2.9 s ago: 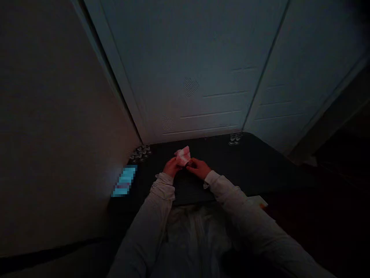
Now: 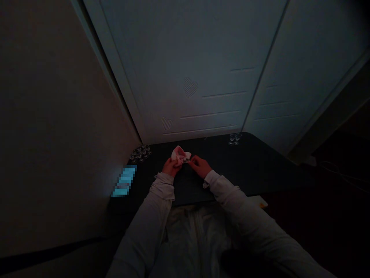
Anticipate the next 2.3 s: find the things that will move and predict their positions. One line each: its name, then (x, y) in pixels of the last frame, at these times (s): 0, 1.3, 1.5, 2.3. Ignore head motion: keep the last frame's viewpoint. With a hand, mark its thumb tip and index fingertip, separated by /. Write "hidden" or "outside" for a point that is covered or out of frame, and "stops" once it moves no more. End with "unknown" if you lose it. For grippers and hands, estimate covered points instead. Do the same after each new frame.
left hand: (179, 161)/(178, 156) (182, 166)/(184, 161) (182, 165)/(183, 160) (175, 163)/(173, 155)

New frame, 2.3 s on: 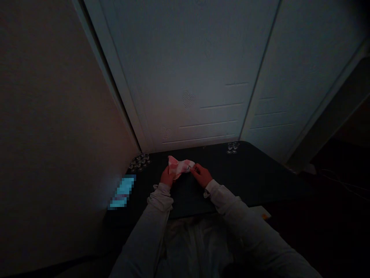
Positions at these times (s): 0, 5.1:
pink and white cloth: (179, 167) (181, 175)
small clear stemmed shot glass: (190, 168) (184, 173)
left hand: (176, 172)/(173, 164) (176, 167)/(182, 166)

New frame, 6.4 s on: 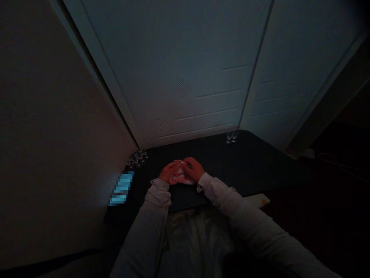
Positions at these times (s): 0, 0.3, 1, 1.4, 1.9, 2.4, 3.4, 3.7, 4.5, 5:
pink and white cloth: (181, 176) (182, 175) (182, 176) (184, 174) (183, 175) (183, 174) (183, 173) (185, 166) (184, 169) (184, 169)

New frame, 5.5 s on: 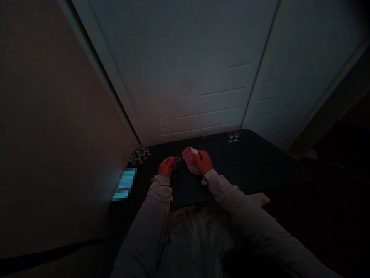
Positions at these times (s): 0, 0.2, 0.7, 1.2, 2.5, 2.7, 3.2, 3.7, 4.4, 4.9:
pink and white cloth: (191, 159) (187, 163) (187, 165) (190, 172) (190, 172) (189, 172) (187, 173) (186, 174) (187, 174) (189, 172)
right hand: (195, 155)/(195, 156) (189, 159)/(187, 159) (186, 163)/(183, 157) (185, 166)/(188, 167) (186, 165)/(188, 165) (186, 165)/(187, 163) (184, 169)/(181, 165) (183, 170)/(180, 170) (184, 168)/(182, 167) (186, 164)/(186, 163)

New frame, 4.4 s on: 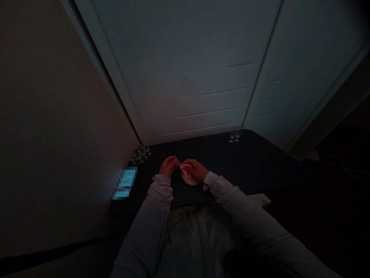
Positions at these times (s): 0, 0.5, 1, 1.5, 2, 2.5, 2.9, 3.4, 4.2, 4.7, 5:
pink and white cloth: (188, 174) (190, 173) (190, 171) (190, 172) (192, 171) (191, 172) (192, 167) (189, 171) (191, 168) (188, 161) (189, 157)
left hand: (177, 159)/(175, 157) (177, 160)/(178, 157) (178, 160)/(177, 159) (180, 163)/(178, 160) (184, 168)/(183, 160) (184, 166)/(183, 161) (181, 163)/(181, 161) (184, 170)/(183, 163) (182, 164)/(181, 159) (179, 152)/(181, 155) (181, 151)/(183, 157)
right hand: (184, 168)/(182, 167) (187, 164)/(186, 163) (189, 160)/(186, 159) (188, 161)/(187, 161) (190, 158)/(189, 163) (188, 161)/(189, 165) (196, 153)/(191, 158) (186, 165)/(185, 161) (190, 160)/(191, 159) (186, 154)/(188, 155) (188, 149)/(189, 153)

